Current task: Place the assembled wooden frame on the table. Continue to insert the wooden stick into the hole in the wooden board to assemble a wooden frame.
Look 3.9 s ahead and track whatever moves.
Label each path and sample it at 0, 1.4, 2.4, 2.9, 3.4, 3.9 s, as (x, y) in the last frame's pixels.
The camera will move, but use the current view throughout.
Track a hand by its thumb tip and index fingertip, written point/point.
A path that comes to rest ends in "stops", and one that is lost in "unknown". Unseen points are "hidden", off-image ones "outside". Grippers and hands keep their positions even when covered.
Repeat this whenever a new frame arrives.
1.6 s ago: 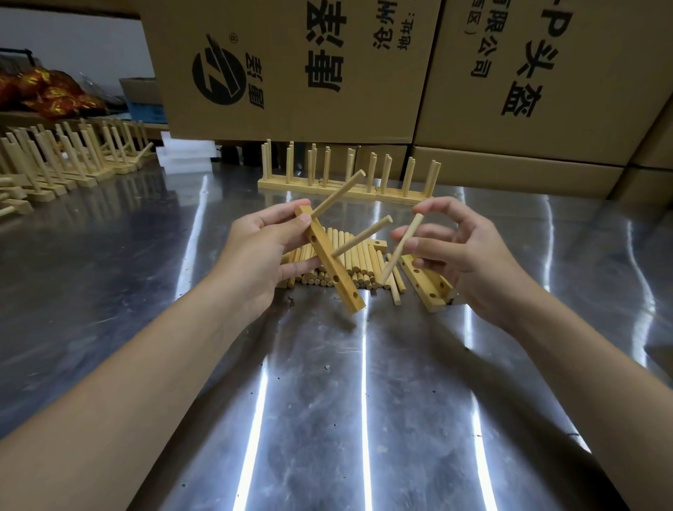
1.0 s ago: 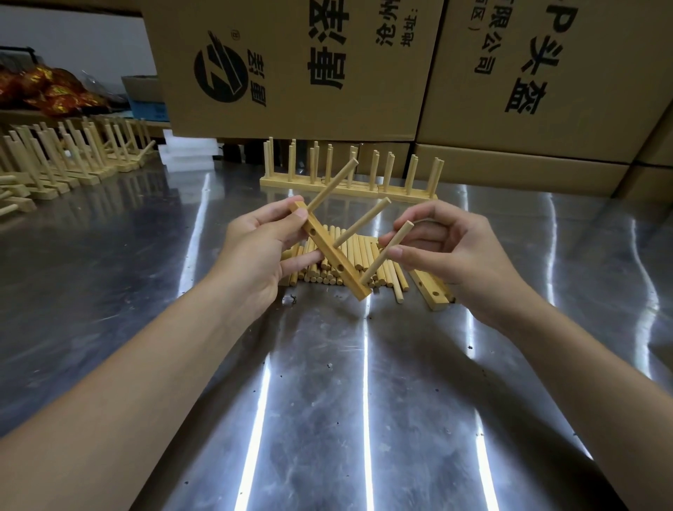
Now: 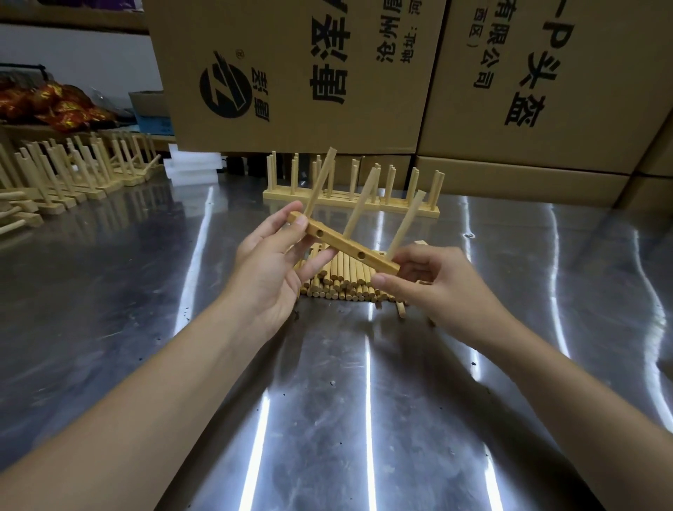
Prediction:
wooden board with two upright sticks: (345, 244) hidden (289, 200) stops
round wooden stick: (406, 224) hidden (314, 179) stops
wooden board with three holes: hidden hidden (452, 290) (440, 278) (434, 274) (426, 279)

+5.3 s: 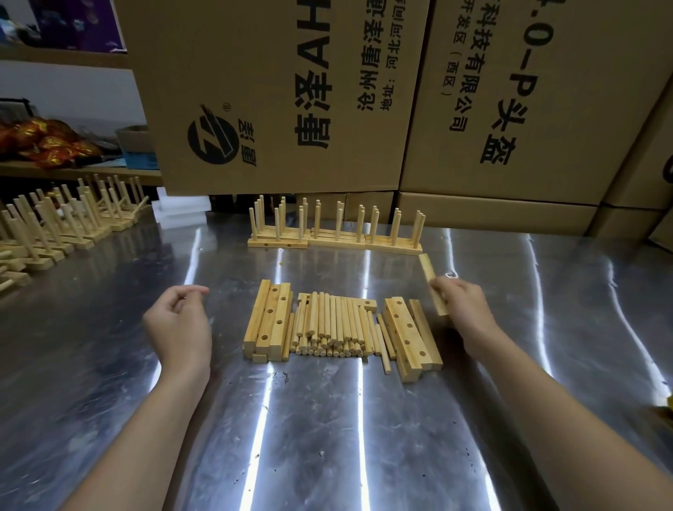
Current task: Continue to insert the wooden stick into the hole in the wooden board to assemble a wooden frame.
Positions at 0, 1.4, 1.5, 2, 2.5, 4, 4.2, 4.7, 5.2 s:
wooden board with three holes: (433, 284) (453, 278) (447, 268) (361, 299) (338, 308) (331, 301) (339, 301) (343, 309) (344, 306)
round wooden stick: hidden hidden (316, 311) (351, 360) (363, 341) (386, 313) (392, 327) (399, 310) (390, 325)
left hand: (197, 299)/(210, 290) (319, 329)/(316, 312) (310, 308)/(310, 295) (334, 334)/(347, 301) (337, 317)/(352, 310) (332, 308)/(359, 300) (337, 315)/(361, 299) (343, 316)/(362, 319) (344, 316)/(368, 328)
right hand: (431, 280)/(426, 292) (452, 281)/(450, 293) (445, 276)/(444, 284) (359, 330)/(373, 318) (356, 351)/(356, 331) (395, 325)/(395, 301) (384, 333)/(390, 319) (399, 323)/(411, 321) (386, 330)/(392, 329)

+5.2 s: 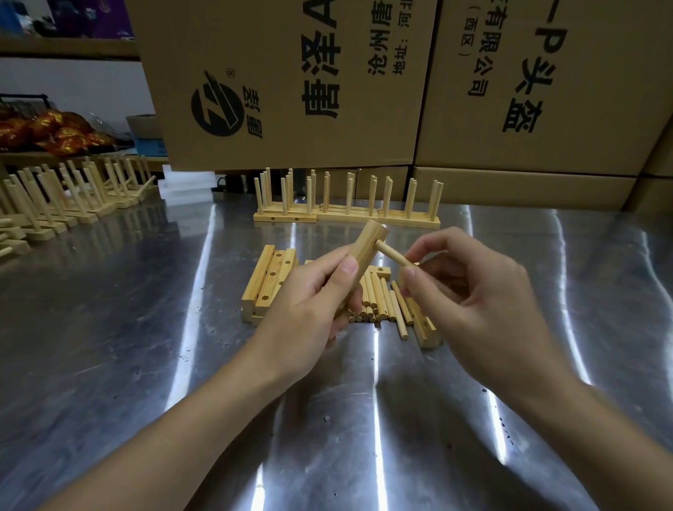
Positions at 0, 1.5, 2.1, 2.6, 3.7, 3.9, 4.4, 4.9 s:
wooden board with three holes: (355, 264) (367, 276) (365, 276) (332, 248) (304, 271) (309, 270) (312, 275) (317, 275)
round wooden stick: (408, 264) (410, 281) (407, 270) (391, 243) (326, 197) (339, 195) (352, 210) (368, 220)
round wooden stick: hidden hidden hidden hidden (378, 253) (367, 265) (358, 271) (365, 276)
left hand: (354, 257)/(381, 269) (361, 268)/(394, 240) (363, 273)/(388, 237) (327, 250)/(344, 216) (292, 238)/(326, 233) (301, 239)/(329, 228) (308, 242)/(331, 227) (318, 246)/(338, 237)
right hand: (404, 271)/(411, 268) (411, 261)/(422, 297) (415, 255)/(419, 311) (452, 226)/(411, 267) (423, 257)/(412, 246) (411, 266)/(403, 254) (399, 276)/(393, 259) (406, 270)/(406, 297)

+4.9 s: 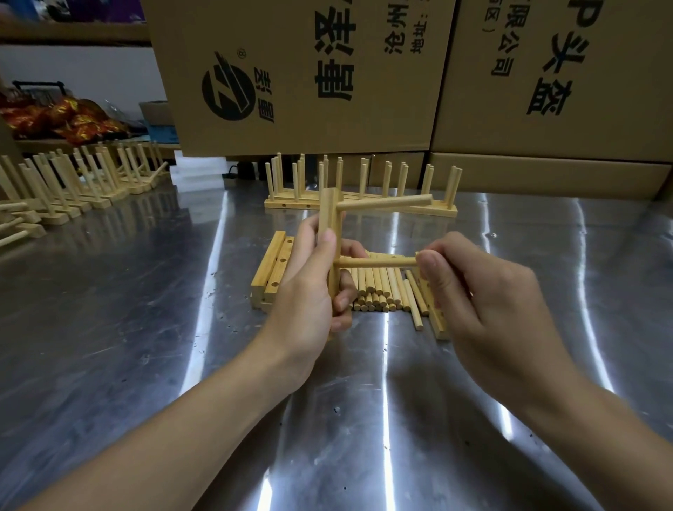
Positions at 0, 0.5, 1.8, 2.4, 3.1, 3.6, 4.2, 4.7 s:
wooden board with three holes: (329, 260) (358, 274) (362, 272) (369, 270) (299, 268) (281, 264) (290, 266) (292, 266)
round wooden stick: (385, 202) (423, 229) (427, 242) (432, 257) (326, 200) (297, 197) (310, 201) (313, 202)
round wooden stick: (381, 262) (391, 285) (379, 290) (383, 302) (340, 254) (320, 245) (333, 249) (332, 250)
left hand: (331, 230)/(352, 222) (346, 221)/(408, 261) (348, 224)/(406, 250) (372, 249)/(399, 268) (281, 238)/(318, 245) (262, 242)/(299, 243) (273, 243)/(308, 245) (277, 241)/(310, 246)
right hand: (426, 255)/(425, 284) (399, 271)/(411, 302) (387, 281)/(384, 318) (387, 282)/(385, 332) (402, 309)/(406, 281) (365, 309)/(368, 274) (372, 313)/(368, 292) (411, 267)/(410, 262)

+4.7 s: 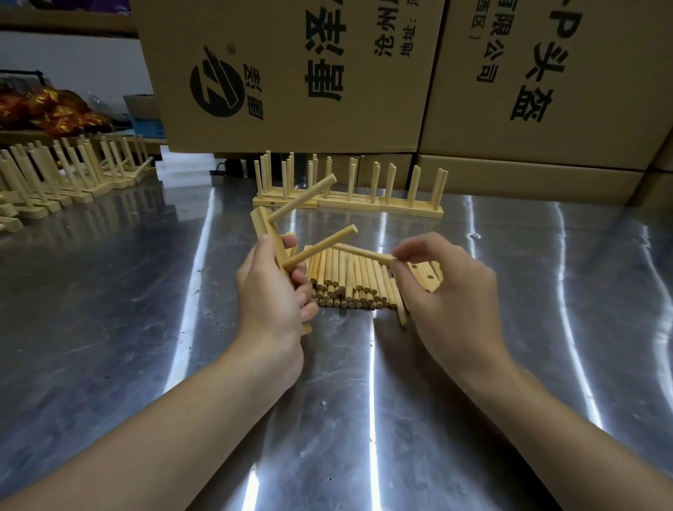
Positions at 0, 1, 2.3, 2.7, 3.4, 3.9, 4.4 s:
wooden board with three holes: (280, 262) (281, 257) (300, 249) (315, 257) (319, 259) (333, 248) (319, 246)
round wooden stick: (302, 199) (301, 185) (344, 194) (369, 207) (371, 218) (402, 221) (384, 208)
round wooden stick: (320, 247) (315, 228) (348, 243) (366, 258) (364, 268) (378, 279) (370, 265)
round wooden stick: (365, 253) (334, 284) (337, 304) (336, 317) (321, 322) (319, 318) (316, 314)
left hand: (266, 237)/(298, 242) (272, 221)/(305, 225) (293, 205)/(321, 216) (308, 213)/(337, 220) (316, 215)/(347, 228) (339, 211)/(370, 225) (319, 211)/(350, 221)
right hand: (397, 264)/(396, 259) (390, 273)/(383, 266) (357, 311)/(342, 299) (342, 312)/(340, 324) (331, 318)/(327, 327) (327, 313)/(321, 348) (330, 308)/(329, 347)

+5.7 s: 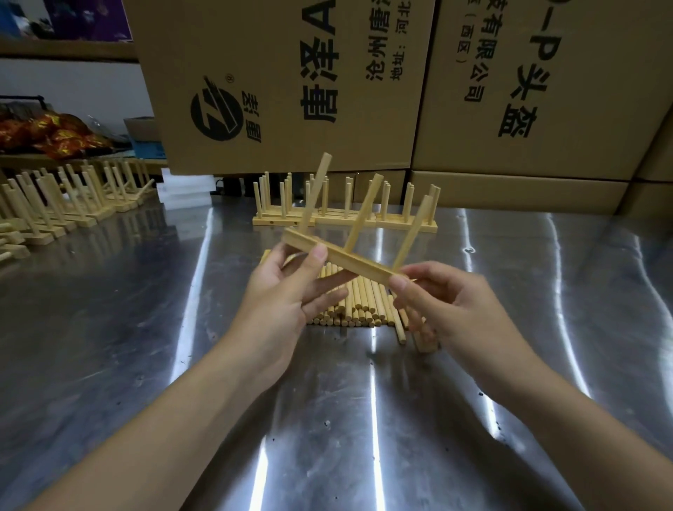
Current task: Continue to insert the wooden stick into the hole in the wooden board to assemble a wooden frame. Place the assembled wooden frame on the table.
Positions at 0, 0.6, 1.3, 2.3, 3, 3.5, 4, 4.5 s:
wooden board with three holes: (343, 258) (363, 228) (337, 217) (345, 221) stops
round wooden stick: (314, 193) (337, 204) (315, 196) (322, 198) stops
round wooden stick: (364, 213) (362, 203) (338, 196) (347, 198) stops
round wooden stick: (412, 233) (388, 202) (360, 198) (372, 199) stops
wooden board with three holes: (441, 300) (441, 300) (441, 300) (455, 299) (386, 280) (351, 318) (349, 351) (355, 348)
left hand: (320, 248)/(322, 240) (404, 329)/(409, 335) (399, 324)/(402, 329) (392, 321)/(400, 333) (336, 254)/(342, 246) (305, 328)/(298, 307) (319, 318)/(311, 314) (339, 355)/(324, 334)
right hand: (395, 280)/(391, 274) (393, 229)/(398, 235) (369, 223)/(380, 226) (454, 284)/(472, 280) (408, 269)/(393, 283) (398, 324)/(389, 309) (389, 359)/(386, 344) (396, 353)/(395, 338)

